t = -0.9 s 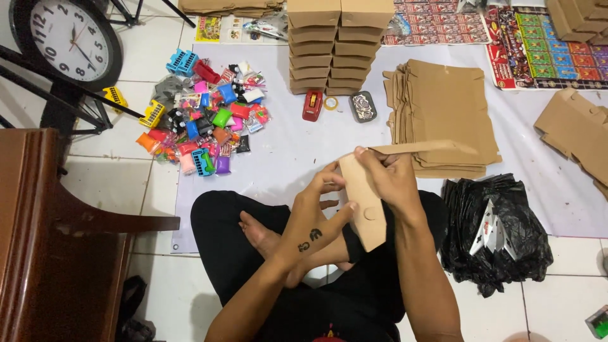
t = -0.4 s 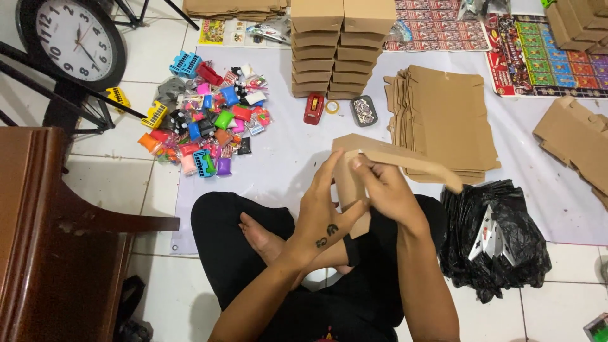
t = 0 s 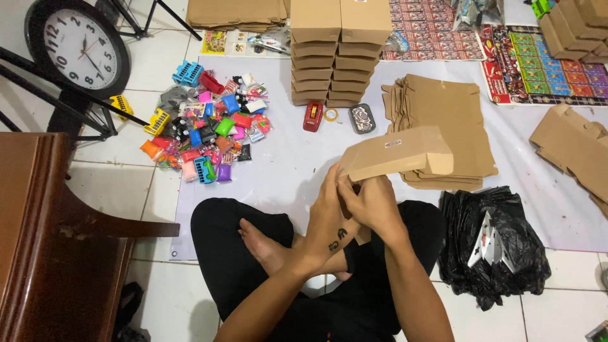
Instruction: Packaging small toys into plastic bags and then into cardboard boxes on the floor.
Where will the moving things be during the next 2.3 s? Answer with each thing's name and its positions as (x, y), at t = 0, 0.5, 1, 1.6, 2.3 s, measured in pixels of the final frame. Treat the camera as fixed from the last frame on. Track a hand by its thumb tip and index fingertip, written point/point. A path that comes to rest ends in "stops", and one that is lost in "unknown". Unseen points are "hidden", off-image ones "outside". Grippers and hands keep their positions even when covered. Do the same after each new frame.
brown cardboard box with round sticker: (385, 169) (364, 176) (389, 134) (468, 223) (409, 181)
left hand: (365, 214)/(337, 160) (337, 180)/(307, 163) (360, 167)/(343, 178) (367, 173)/(364, 160) (347, 164)/(345, 161)
right hand: (336, 185)/(346, 191) (343, 225)/(343, 198) (359, 177)/(372, 166) (354, 161)/(365, 159) (354, 165)/(362, 163)

